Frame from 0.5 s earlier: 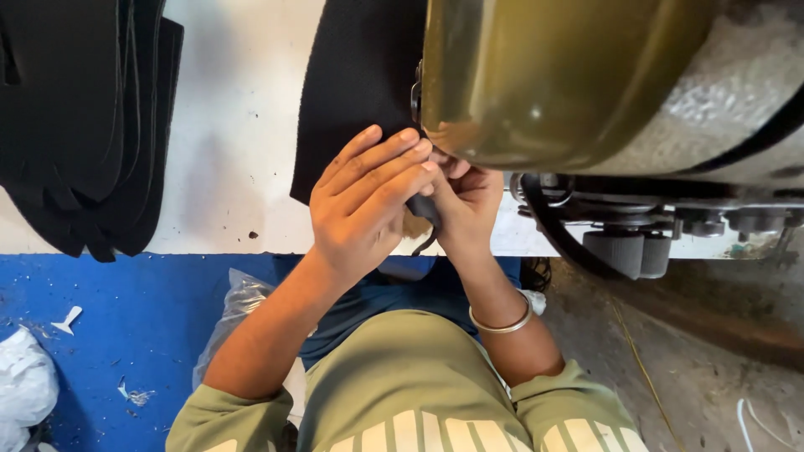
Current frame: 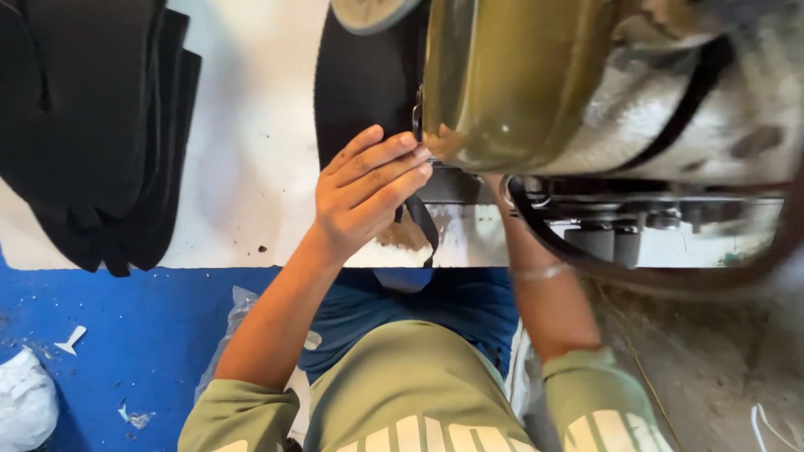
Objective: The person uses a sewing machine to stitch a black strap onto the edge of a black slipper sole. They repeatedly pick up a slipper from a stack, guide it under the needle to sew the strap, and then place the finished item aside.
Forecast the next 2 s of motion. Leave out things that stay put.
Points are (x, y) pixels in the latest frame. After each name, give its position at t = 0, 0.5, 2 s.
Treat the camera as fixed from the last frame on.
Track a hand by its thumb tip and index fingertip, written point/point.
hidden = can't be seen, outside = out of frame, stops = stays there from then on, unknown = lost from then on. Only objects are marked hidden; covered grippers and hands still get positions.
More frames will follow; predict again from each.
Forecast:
black slipper sole piece: (367, 82) (370, 105) (370, 105)
left hand: (425, 170)/(426, 167) (414, 313)/(410, 310) (344, 330)/(346, 319)
right hand: (482, 135)/(476, 134) (504, 166)/(478, 191) (420, 233)/(409, 211)

